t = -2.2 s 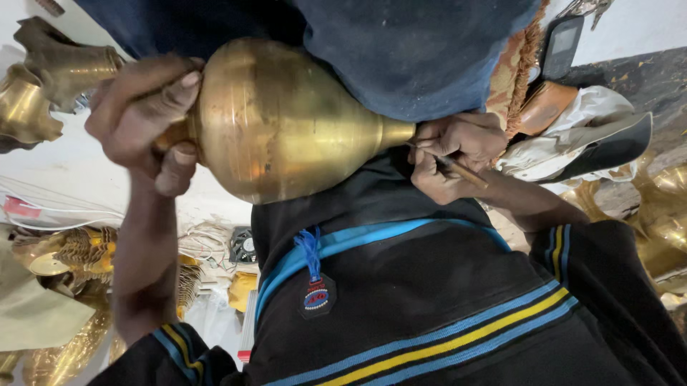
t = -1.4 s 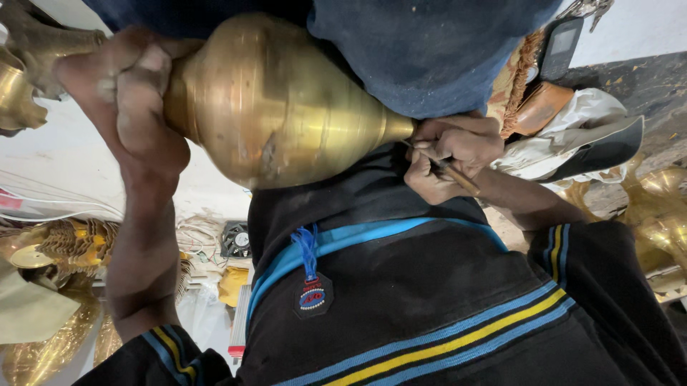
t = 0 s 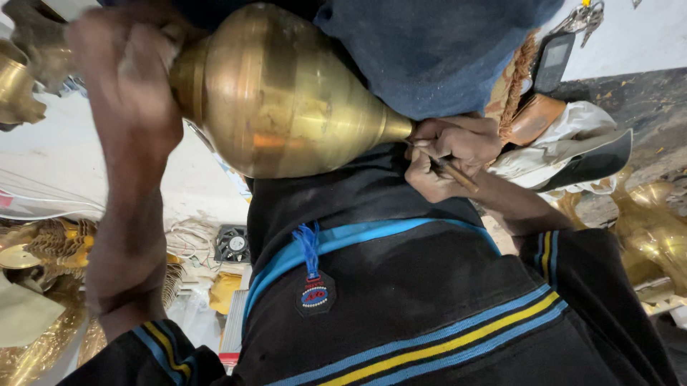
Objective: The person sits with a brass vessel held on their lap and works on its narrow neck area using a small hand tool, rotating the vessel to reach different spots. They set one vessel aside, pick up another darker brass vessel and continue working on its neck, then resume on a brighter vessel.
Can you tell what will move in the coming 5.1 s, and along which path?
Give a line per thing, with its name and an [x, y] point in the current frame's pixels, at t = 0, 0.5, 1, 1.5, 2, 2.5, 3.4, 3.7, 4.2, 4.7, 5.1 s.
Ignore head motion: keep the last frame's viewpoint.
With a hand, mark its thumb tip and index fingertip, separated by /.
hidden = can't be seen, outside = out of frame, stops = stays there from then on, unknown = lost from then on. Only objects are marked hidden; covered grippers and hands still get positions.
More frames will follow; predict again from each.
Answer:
left hand: [162, 48]/[177, 46] [166, 76]/[199, 35] [170, 62]/[183, 71] [174, 51]/[206, 22] [148, 51]/[146, 20] [173, 83]/[198, 34] [186, 95]/[202, 27] [195, 101]/[204, 32] [190, 85]/[202, 30] [176, 73]/[194, 27] [176, 78]/[193, 34]
right hand: [413, 145]/[444, 151] [422, 143]/[444, 152] [418, 142]/[447, 154] [424, 145]/[449, 153] [419, 150]/[442, 157] [430, 140]/[442, 149] [433, 148]/[444, 142] [419, 146]/[433, 153] [416, 146]/[442, 156] [416, 145]/[443, 160] [426, 148]/[428, 147]

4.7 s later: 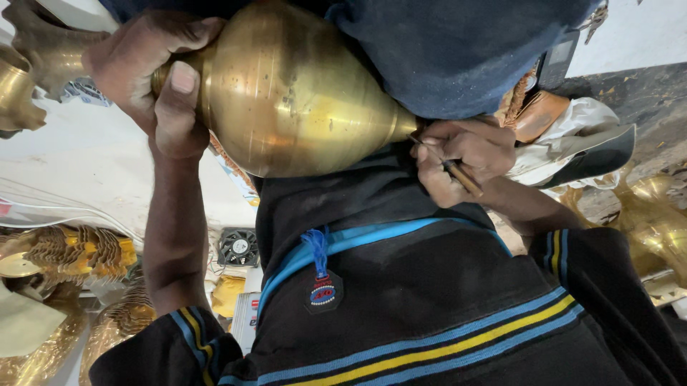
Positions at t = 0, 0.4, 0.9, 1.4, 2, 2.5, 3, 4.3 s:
left hand: [188, 75]/[202, 28] [188, 80]/[201, 35] [199, 117]/[202, 37] [198, 98]/[197, 27] [189, 81]/[204, 19] [189, 78]/[204, 28] [172, 63]/[198, 27] [172, 53]/[168, 56]
right hand: [425, 143]/[452, 158] [435, 146]/[436, 145] [423, 143]/[440, 153] [423, 141]/[442, 153] [429, 144]/[447, 156] [426, 140]/[450, 153] [428, 140]/[448, 151] [425, 146]/[438, 149]

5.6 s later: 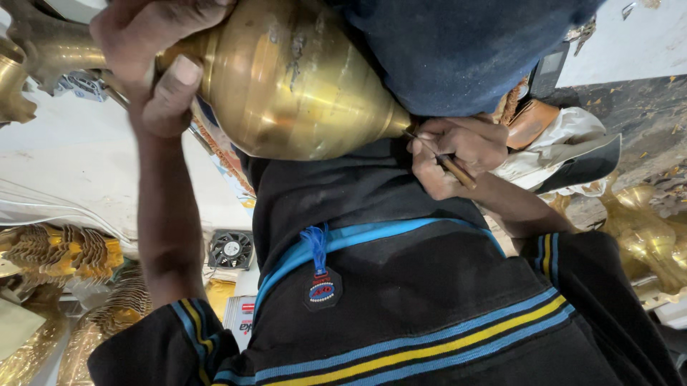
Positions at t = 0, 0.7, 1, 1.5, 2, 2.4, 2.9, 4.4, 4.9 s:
left hand: [204, 56]/[208, 6] [170, 38]/[168, 28] [199, 65]/[212, 2] [176, 33]/[169, 17] [199, 61]/[209, 7] [172, 27]/[168, 34] unknown
right hand: [423, 139]/[445, 153] [418, 143]/[440, 152] [421, 138]/[443, 153] [422, 143]/[446, 154] [424, 132]/[446, 148] [423, 139]/[443, 149] [424, 133]/[444, 146] [412, 132]/[422, 144] [411, 133]/[420, 147]

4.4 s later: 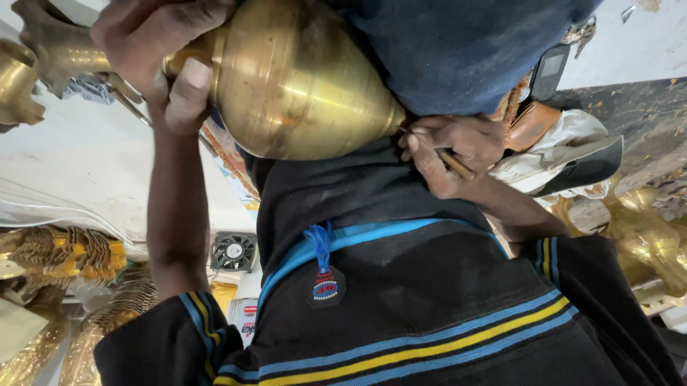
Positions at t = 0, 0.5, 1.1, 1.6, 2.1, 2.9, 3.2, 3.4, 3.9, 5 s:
left hand: [206, 59]/[221, 5] [179, 24]/[175, 13] [198, 62]/outside [188, 28]/[184, 8] unknown

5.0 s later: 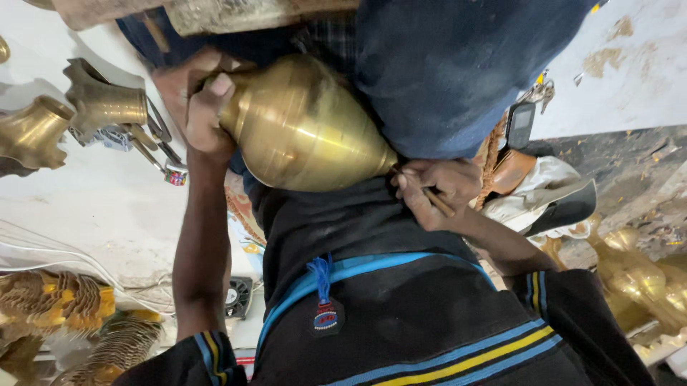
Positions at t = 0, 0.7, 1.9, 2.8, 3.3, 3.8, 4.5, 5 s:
bulbous brass vase: [307, 124] [317, 137] [304, 135] [309, 131] [309, 124] [308, 126] [310, 120] [310, 120]
left hand: [216, 81]/[219, 61] [232, 85]/[235, 90] [222, 98]/[238, 76] [227, 110]/[252, 70] [225, 75]/[233, 74] [227, 107]/[256, 71] [234, 83]/[240, 57] [235, 76]/[248, 55]
right hand: [405, 174]/[416, 187] [425, 178]/[430, 176] [406, 174]/[426, 190] [402, 174]/[424, 190] [409, 172]/[427, 186] [405, 168]/[419, 181] stops

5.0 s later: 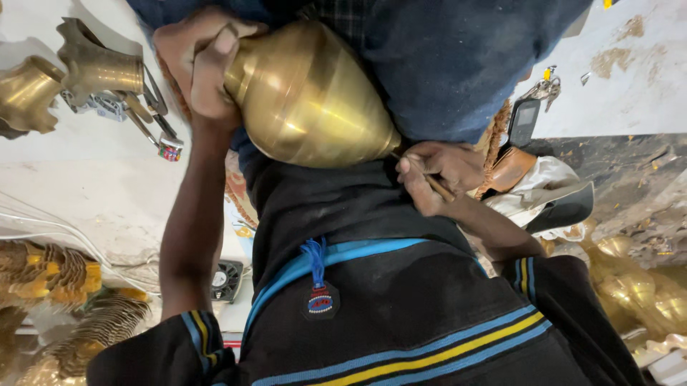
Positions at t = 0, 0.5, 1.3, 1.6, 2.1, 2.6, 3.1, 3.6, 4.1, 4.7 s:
bulbous brass vase: [311, 96] [311, 97] [311, 95] [311, 93] [310, 92] [315, 90] [290, 96] [154, 79] [2, 12] outside
small wooden-handled scraping tool: [428, 179] [430, 175] [429, 174] [430, 175] [431, 173] [426, 177] [473, 158] [506, 107] [558, 23] [543, 28]
left hand: [236, 41]/[251, 23] [229, 65]/[258, 28] [236, 51]/[254, 36] [232, 43]/[252, 25] [237, 38]/[258, 18] [234, 30]/[240, 26] [184, 52]/[197, 57] outside/[12, 77] outside outside
right hand: [407, 154]/[418, 171] [408, 152]/[423, 168] [408, 151]/[422, 164] [407, 150]/[421, 165] [408, 151]/[422, 165] [405, 155]/[423, 170] [469, 152]/[474, 151] [494, 79]/[503, 78] [542, 4]/[547, 6] [526, 15]/[513, 28]

